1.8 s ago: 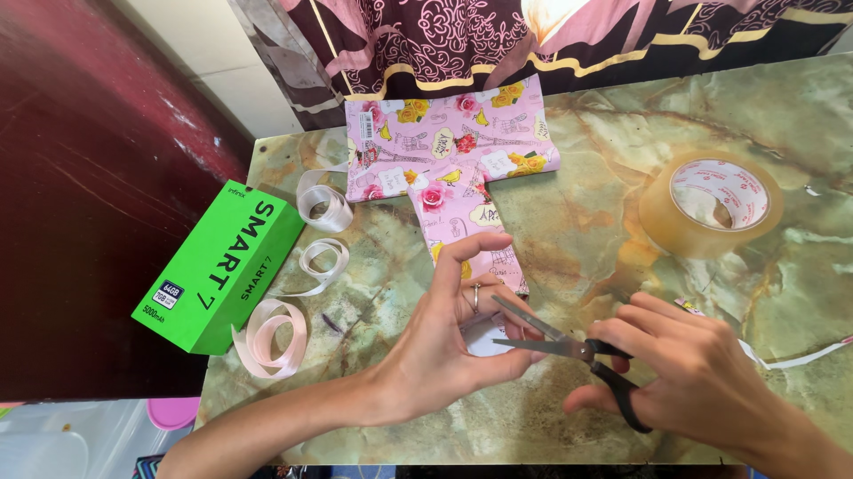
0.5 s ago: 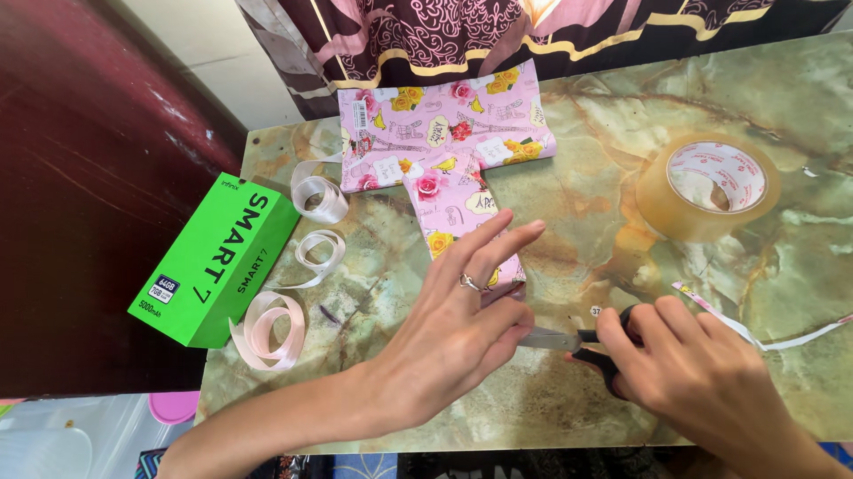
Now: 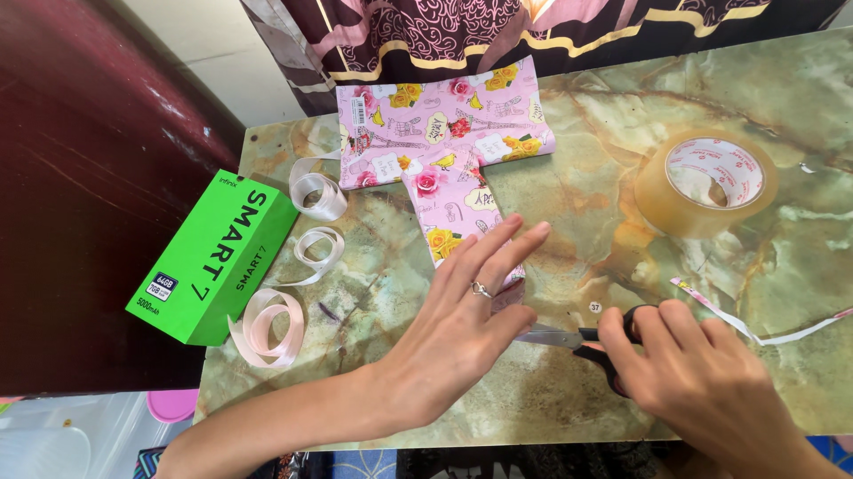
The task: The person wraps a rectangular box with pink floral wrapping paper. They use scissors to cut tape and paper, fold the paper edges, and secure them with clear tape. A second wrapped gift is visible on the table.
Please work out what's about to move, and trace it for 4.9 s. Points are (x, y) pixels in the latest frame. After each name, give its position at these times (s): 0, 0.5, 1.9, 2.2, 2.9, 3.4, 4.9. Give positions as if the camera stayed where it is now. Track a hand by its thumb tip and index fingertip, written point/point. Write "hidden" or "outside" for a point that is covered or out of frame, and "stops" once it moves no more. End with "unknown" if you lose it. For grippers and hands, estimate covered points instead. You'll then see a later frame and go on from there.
black and pink scissors: (586, 339) (644, 328) (636, 285) (638, 299) (592, 319) (580, 322) (630, 263)
left hand: (519, 338)/(516, 318) (525, 334)/(536, 315) (520, 309)/(527, 285) (521, 319)/(530, 305) (517, 318)/(517, 293) (509, 325)/(513, 307) (514, 313)/(537, 303)
right hand: (623, 334)/(631, 308) (627, 350)/(686, 320) (651, 335)/(675, 286) (669, 340)/(672, 294) (657, 360)/(629, 306) (618, 351)/(609, 304) (604, 332)/(608, 293)

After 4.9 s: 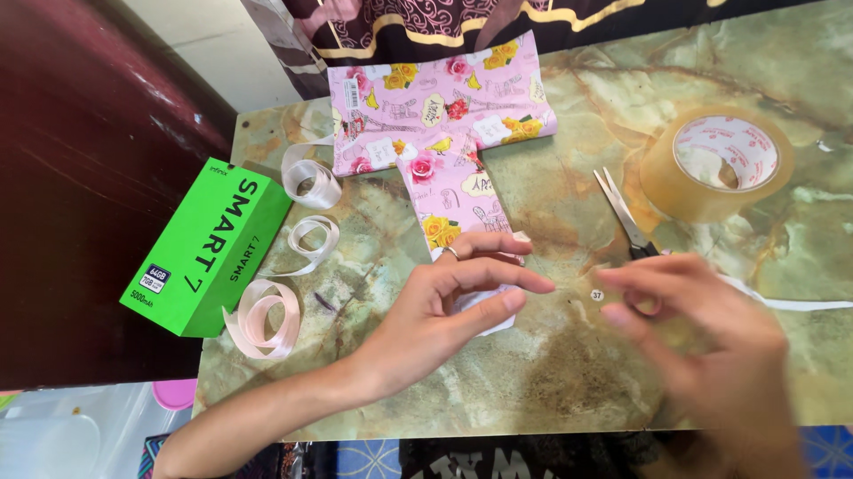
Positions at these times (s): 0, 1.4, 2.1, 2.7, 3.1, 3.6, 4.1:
left hand: (514, 301)/(539, 290) (513, 305)/(524, 255) (499, 287)/(508, 229) (496, 288)/(509, 232) (493, 288)/(510, 233) (496, 290)/(509, 239) (511, 282)/(502, 223)
right hand: (611, 318)/(614, 277) (563, 307)/(557, 298) (524, 299)/(523, 287) (523, 293)/(525, 281) (521, 292)/(525, 280) (522, 289)/(541, 283) (657, 310)/(684, 271)

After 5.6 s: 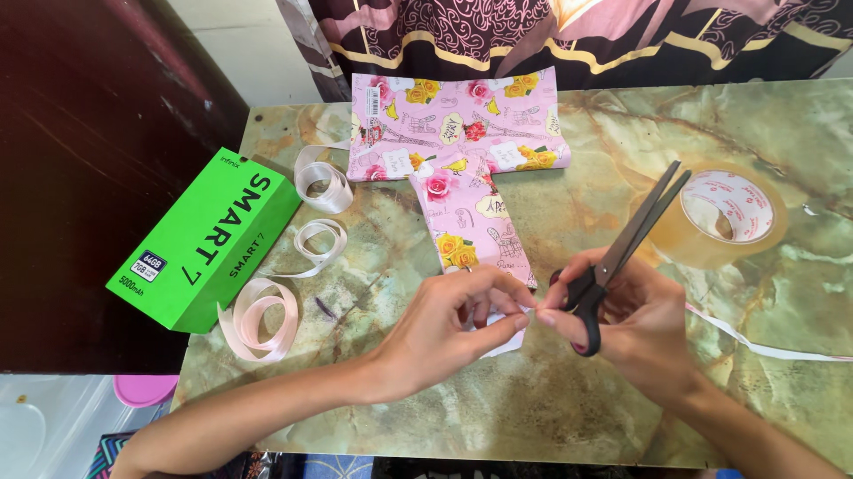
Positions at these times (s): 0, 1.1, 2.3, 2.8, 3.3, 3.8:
black and pink scissors: (604, 273) (541, 323) (670, 263) (646, 278) (660, 289) (660, 289)
small piece of clear tape: (533, 310) (473, 276) (542, 285) (557, 334) (563, 339) (532, 337)
left hand: (522, 324)/(525, 303) (456, 289)/(473, 267) (502, 339)/(533, 285) (516, 362)/(548, 337) (516, 351)/(556, 340) (508, 336)/(537, 252)
right hand: (551, 316)/(565, 275) (544, 391)/(544, 322) (636, 307)/(681, 256) (644, 321)/(664, 292) (577, 350)/(569, 339) (544, 347)/(544, 337)

